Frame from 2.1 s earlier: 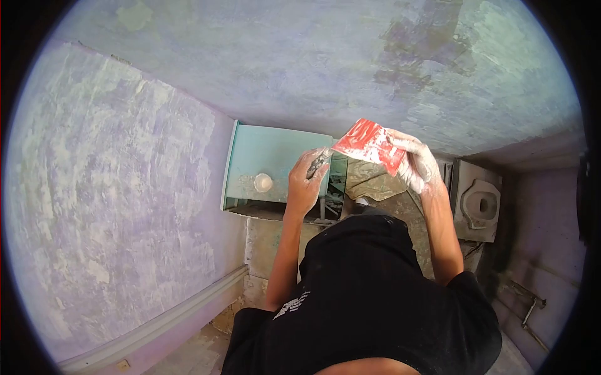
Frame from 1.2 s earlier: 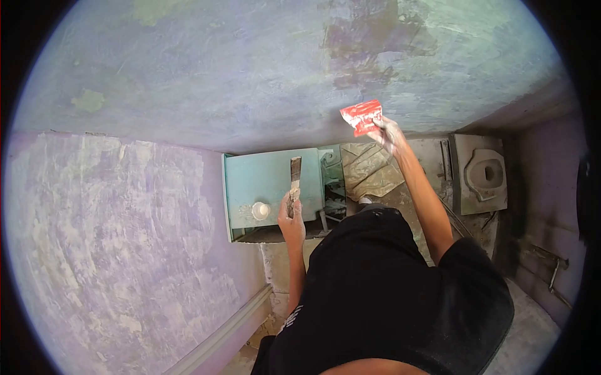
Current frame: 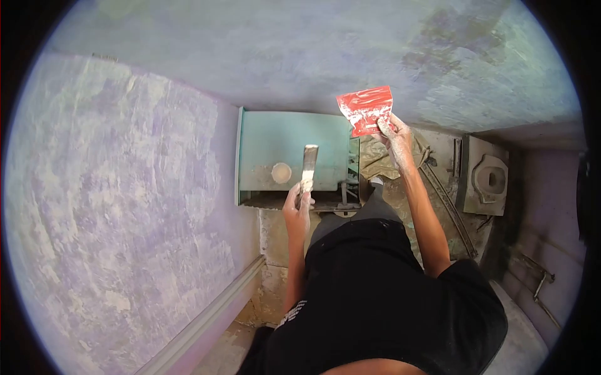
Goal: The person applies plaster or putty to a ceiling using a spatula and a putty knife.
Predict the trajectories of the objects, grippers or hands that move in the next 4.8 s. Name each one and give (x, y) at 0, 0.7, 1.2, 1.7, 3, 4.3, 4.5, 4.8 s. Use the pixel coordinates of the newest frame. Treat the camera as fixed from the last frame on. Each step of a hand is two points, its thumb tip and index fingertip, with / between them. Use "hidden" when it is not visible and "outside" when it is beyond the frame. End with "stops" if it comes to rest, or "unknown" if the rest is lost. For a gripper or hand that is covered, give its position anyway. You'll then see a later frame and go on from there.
red plastic spatula: (366, 110) (307, 185) (293, 173) (294, 174) (298, 181) stops
narrow metal putty knife: (307, 176) (261, 200) (276, 174) (273, 173) (278, 172) (281, 171) (277, 173) (272, 176)
left hand: (305, 192)/(301, 182) (259, 204)/(259, 204) (273, 173)/(273, 173) (269, 173)/(269, 173) (278, 173)/(274, 168) (280, 175)/(277, 169) (278, 172)/(273, 169) (272, 177)/(267, 176)
right hand: (381, 120)/(377, 111) (313, 187)/(313, 185) (298, 175)/(297, 170) (297, 174)/(298, 172) (302, 182)/(302, 178) (296, 183)/(296, 181) (296, 183)/(297, 180) (300, 183)/(301, 179)

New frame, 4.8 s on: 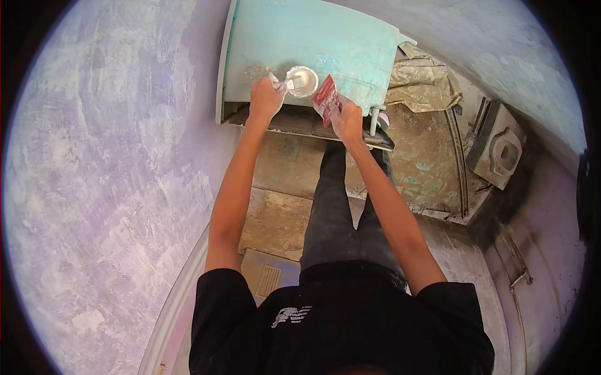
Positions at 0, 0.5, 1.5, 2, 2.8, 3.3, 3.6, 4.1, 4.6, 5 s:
red plastic spatula: (327, 99) (335, 109) (375, 143) (521, 214) (568, 269) hidden hidden hidden hidden hidden
narrow metal putty knife: (285, 85) (279, 94) (237, 258) (476, 367) hidden hidden hidden hidden hidden hidden
left hand: (286, 86)/(276, 84) (275, 101)/(266, 94) (216, 277)/(188, 257) outside unknown
right hand: (335, 103)/(335, 97) (349, 111)/(348, 101) (431, 156)/(420, 102) (541, 231)/(554, 186) unknown

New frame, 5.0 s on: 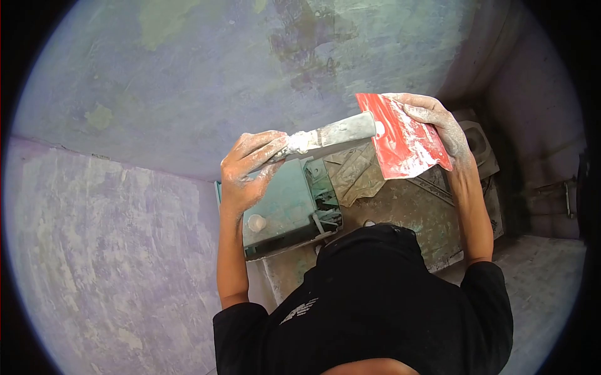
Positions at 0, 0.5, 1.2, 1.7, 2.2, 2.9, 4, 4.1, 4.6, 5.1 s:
red plastic spatula: (402, 136) (401, 124) (393, 136) (409, 126) (394, 127) (337, 112) (377, 69) (366, 62) (328, 83) (350, 57)
narrow metal putty knife: (308, 142) (298, 137) (344, 149) (324, 175) (302, 168) (270, 165) (273, 133) (270, 136) (254, 155) (257, 151)
left hand: (283, 160)/(284, 141) (274, 164)/(270, 144) (310, 151)/(325, 147) (304, 175)/(313, 177) (302, 180)/(307, 177) (280, 174)/(280, 176) (285, 140)/(283, 142) (283, 144)/(281, 146) (265, 161)/(265, 163) (269, 159)/(268, 161)
right hand: (408, 108)/(385, 99) (412, 97)/(394, 86) (401, 105)/(379, 98) (418, 105)/(402, 98) (413, 120)/(405, 115) (349, 115)/(347, 113) (373, 72)/(378, 68) (357, 68)/(366, 63) (327, 92)/(330, 84) (340, 62)/(349, 55)

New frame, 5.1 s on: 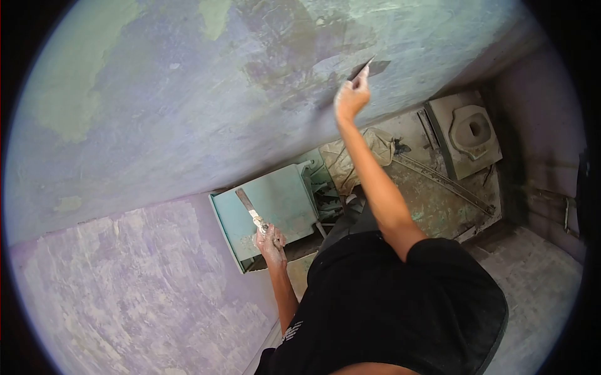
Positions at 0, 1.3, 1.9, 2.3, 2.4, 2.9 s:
red plastic spatula: (361, 72) (382, 73) (336, 86) (303, 104) (319, 91) (268, 124)
narrow metal putty knife: (255, 216) (260, 219) (256, 226) (254, 228) (254, 229) (249, 226)
left hand: (270, 225)/(269, 225) (275, 227)/(274, 229) (272, 235)/(271, 236) (270, 237)/(269, 238) (270, 238)/(270, 239) (265, 236)/(263, 237)
right hand: (347, 81)/(359, 68) (375, 90)/(381, 72) (322, 111)/(330, 85) (296, 127)/(298, 100) (300, 111)/(312, 86) (276, 142)/(273, 113)

